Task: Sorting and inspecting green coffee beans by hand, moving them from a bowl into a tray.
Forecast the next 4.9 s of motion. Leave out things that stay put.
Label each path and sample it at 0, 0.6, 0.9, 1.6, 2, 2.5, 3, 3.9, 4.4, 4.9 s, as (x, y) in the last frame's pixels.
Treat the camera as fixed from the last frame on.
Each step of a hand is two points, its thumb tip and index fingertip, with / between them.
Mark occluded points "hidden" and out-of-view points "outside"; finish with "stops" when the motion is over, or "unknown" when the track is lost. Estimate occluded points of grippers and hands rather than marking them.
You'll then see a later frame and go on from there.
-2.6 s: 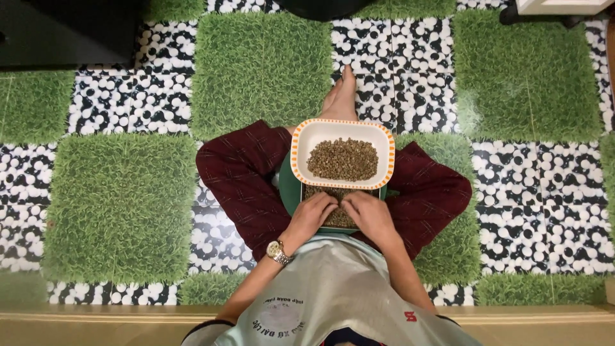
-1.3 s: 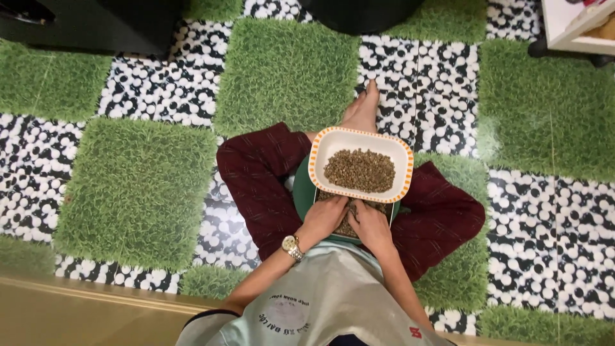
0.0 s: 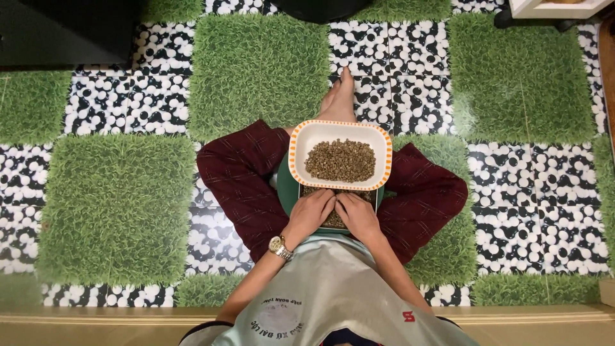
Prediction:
left hand: (334, 196)/(329, 203) (332, 195)/(328, 203) (332, 195)/(331, 199) (327, 185)/(325, 196) (324, 203)/(323, 202) (322, 205)/(324, 197) (325, 205)/(325, 199) (331, 205)/(325, 206) (332, 204)/(330, 204) (335, 192)/(332, 193)
right hand: (335, 202)/(337, 198) (336, 201)/(337, 199) (348, 187)/(341, 195) (335, 205)/(338, 203) (333, 210)/(335, 201) (331, 206)/(333, 206) (337, 202)/(338, 204) (339, 200)/(342, 201) (335, 211)/(338, 201) (333, 211)/(335, 205)

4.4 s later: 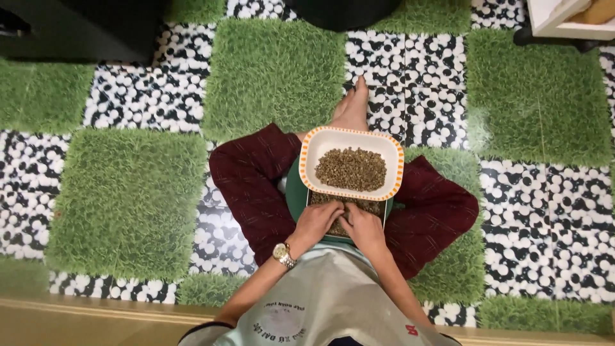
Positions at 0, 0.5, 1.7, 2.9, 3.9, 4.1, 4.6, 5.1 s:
left hand: (342, 209)/(340, 209) (347, 198)/(343, 198) (330, 215)/(334, 204) (337, 209)/(340, 208) (332, 219)/(333, 215) (332, 219)/(332, 215) (335, 214)/(335, 209) (341, 211)/(339, 205)
right hand: (345, 217)/(348, 207) (342, 216)/(345, 210) (343, 212)/(343, 212) (346, 213)/(348, 213) (339, 224)/(346, 226) (340, 223)/(344, 219) (363, 200)/(365, 197) (345, 231)/(348, 220)

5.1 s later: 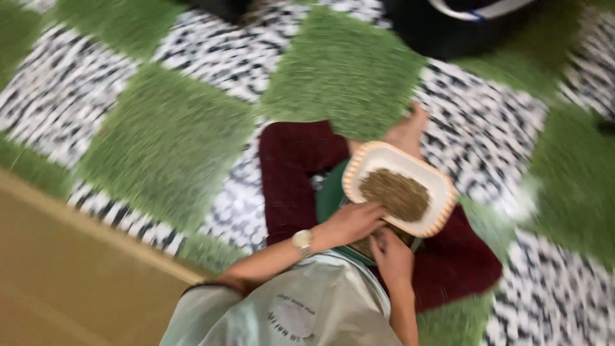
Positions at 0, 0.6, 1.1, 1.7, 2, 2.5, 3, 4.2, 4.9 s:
left hand: (380, 223)/(380, 217) (368, 221)/(367, 216) (376, 219)/(373, 219) (376, 219)/(379, 218) (378, 220)/(381, 218) (379, 221)/(382, 218) (380, 217)/(377, 222) (370, 218)/(371, 210) (374, 217)/(376, 215)
right hand: (373, 242)/(378, 233) (379, 224)/(382, 218) (380, 225)/(381, 222) (379, 225)/(379, 222) (379, 225)/(379, 222) (381, 223)/(379, 223) (396, 221)/(393, 222) (379, 224)/(386, 214) (381, 223)/(381, 220)

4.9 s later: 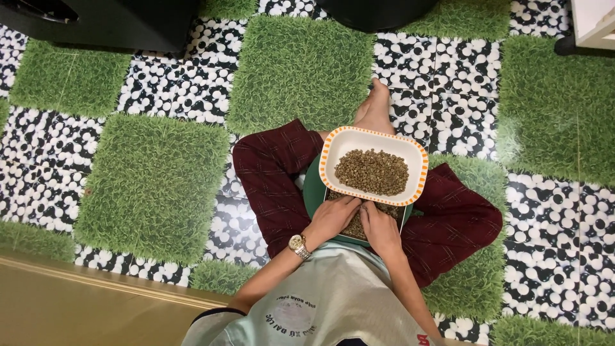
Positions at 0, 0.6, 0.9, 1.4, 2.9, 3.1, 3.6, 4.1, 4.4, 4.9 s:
handful of green coffee beans: hidden hidden (371, 196) (375, 185) (387, 170) hidden hidden hidden hidden hidden
left hand: (356, 207)/(358, 205) (360, 205)/(360, 208) (369, 200)/(366, 202) (371, 186)/(373, 182) (361, 209)/(360, 204) (362, 211)/(362, 207) (361, 209)/(361, 204) (360, 209)/(361, 206) (357, 209)/(360, 206) (354, 211)/(362, 207)
right hand: (367, 211)/(367, 208) (370, 209)/(369, 208) (374, 202)/(373, 200) (382, 186)/(379, 184) (386, 175)/(387, 164) (375, 202)/(374, 191) (367, 212)/(371, 201) (366, 211)/(368, 207) (367, 215)/(367, 212) (365, 214)/(365, 213)

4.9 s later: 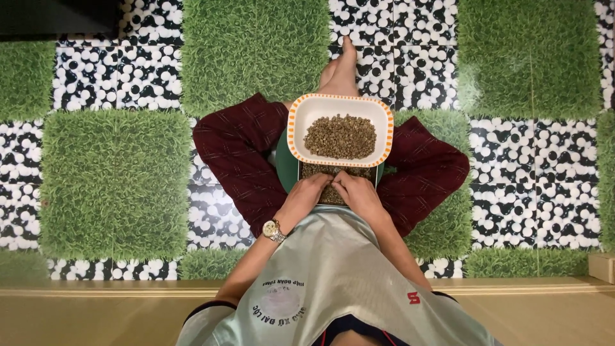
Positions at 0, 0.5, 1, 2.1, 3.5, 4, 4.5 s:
left hand: (325, 183)/(332, 177) (325, 184)/(328, 176) (327, 156)/(332, 150) (319, 187)/(327, 177) (326, 178)/(331, 175) (328, 162)/(334, 159) (326, 167)/(331, 166)
right hand: (337, 184)/(337, 183) (336, 183)/(335, 183) (349, 163)/(349, 164) (333, 185)/(334, 181) (333, 180)/(332, 177) (341, 162)/(336, 172) (350, 145)/(351, 166)

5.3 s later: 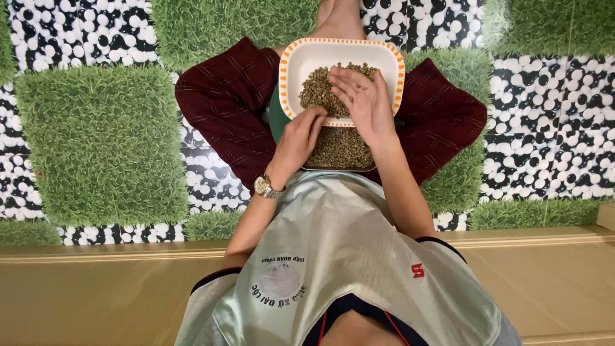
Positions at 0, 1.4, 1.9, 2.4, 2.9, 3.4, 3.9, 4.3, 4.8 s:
handful of green coffee beans: (338, 85) hidden hidden (356, 99) hidden hidden hidden hidden hidden
left hand: (322, 118)/(327, 113) (315, 135)/(328, 119) (318, 132)/(328, 118) (327, 114)/(329, 107) (335, 84)/(330, 72) (332, 110)/(328, 102) (320, 129)/(328, 117) (326, 129)/(328, 120) (327, 127)/(326, 125)
right hand: (381, 70)/(341, 69) (334, 132)/(334, 127) (334, 130)/(334, 130) (351, 95)/(354, 94) (337, 129)/(338, 126) (334, 133)/(336, 125) (335, 133)/(336, 128) (335, 129)/(337, 126) (346, 107)/(346, 104)

